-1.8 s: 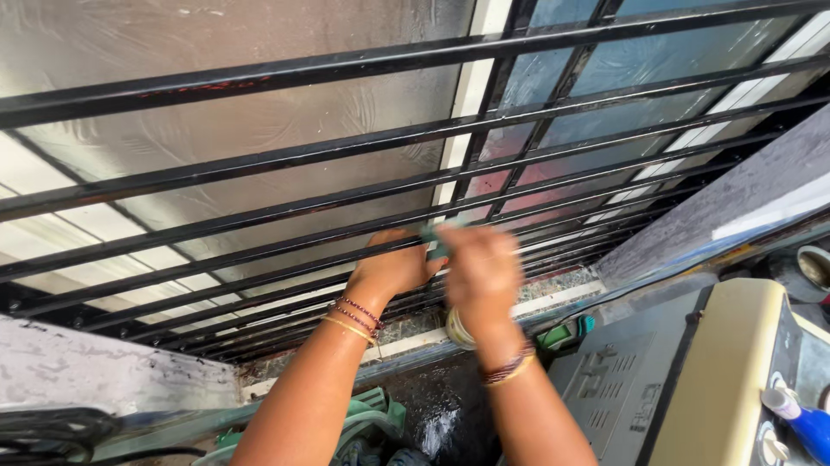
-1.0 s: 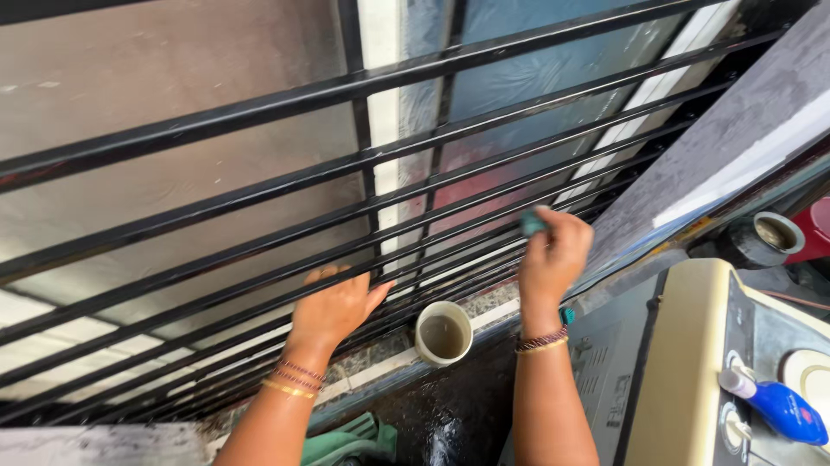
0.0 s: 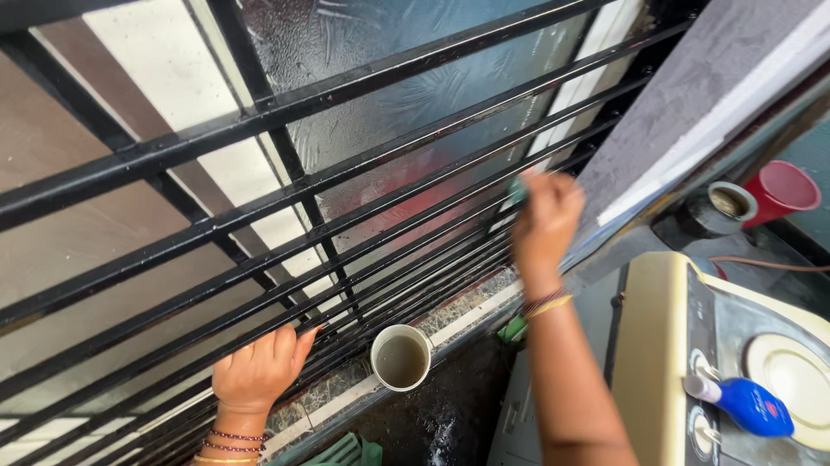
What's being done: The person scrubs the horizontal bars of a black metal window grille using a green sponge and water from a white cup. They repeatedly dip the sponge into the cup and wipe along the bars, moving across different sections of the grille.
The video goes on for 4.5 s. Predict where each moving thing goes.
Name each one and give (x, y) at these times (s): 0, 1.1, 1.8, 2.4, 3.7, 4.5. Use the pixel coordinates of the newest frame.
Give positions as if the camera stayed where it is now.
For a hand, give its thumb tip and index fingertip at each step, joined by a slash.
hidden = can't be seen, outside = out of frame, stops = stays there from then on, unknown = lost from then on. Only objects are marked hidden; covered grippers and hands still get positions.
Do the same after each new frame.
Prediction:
green sponge: (519, 190) (491, 211) (393, 277) (286, 350) outside (358, 335)
left hand: (315, 323)/(281, 334) (305, 325)/(282, 318) (298, 326)/(286, 309) (264, 412)/(250, 385) (214, 462)/(184, 435) (306, 415)/(305, 377)
right hand: (536, 194)/(526, 172) (498, 227)/(495, 205) (386, 292)/(392, 279) (298, 363)/(284, 344) outside (373, 344)/(361, 335)

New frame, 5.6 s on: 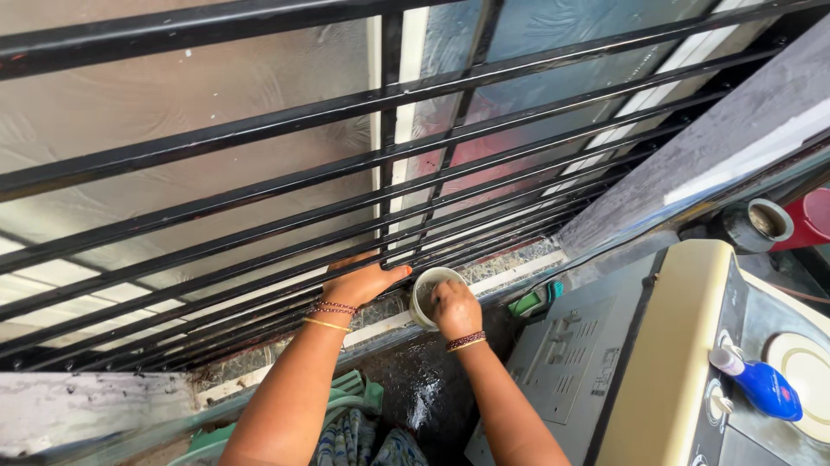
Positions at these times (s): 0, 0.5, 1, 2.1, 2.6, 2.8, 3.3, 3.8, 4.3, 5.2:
green sponge: (434, 295) (432, 296) (434, 249) (623, 162) (605, 190) (615, 174) (484, 229) (478, 232) (512, 230) (576, 198)
left hand: (410, 270)/(394, 254) (403, 273)/(375, 271) (396, 268)/(374, 265) (394, 270)/(368, 264) (395, 272)/(368, 267) (394, 272)/(368, 268) (392, 269)/(367, 261) (391, 267)/(367, 260) (389, 270)/(365, 260) (392, 267)/(366, 269)
right hand: (439, 296)/(436, 298) (440, 302)/(434, 300) (433, 263)/(420, 248) (625, 171)/(626, 155) (614, 198)/(618, 191) (607, 183)/(605, 178) (485, 246)/(481, 225) (477, 244)/(476, 231) (512, 240)/(512, 229) (584, 203)/(583, 191)

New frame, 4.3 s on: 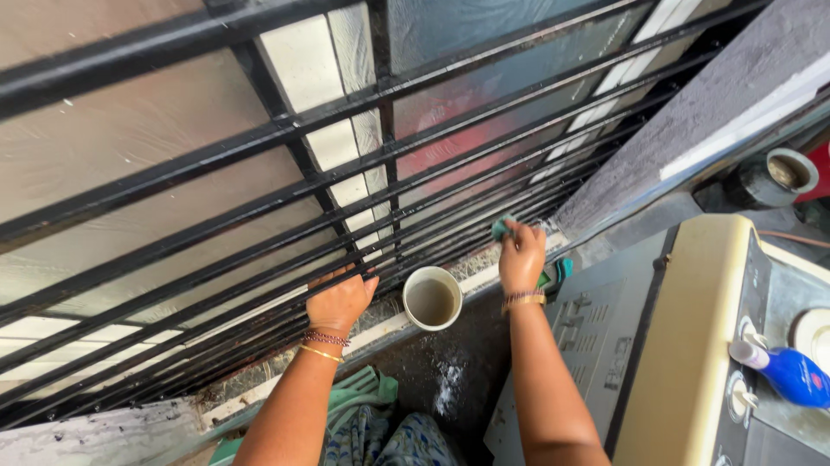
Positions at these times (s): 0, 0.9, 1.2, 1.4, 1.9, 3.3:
green sponge: (502, 228) (569, 188) (492, 228) (559, 210) (484, 244) (427, 303)
right hand: (503, 238)/(502, 227) (578, 193)/(575, 181) (509, 240)/(509, 224) (564, 220)/(568, 205) (488, 254)/(483, 247) (431, 307)/(424, 299)

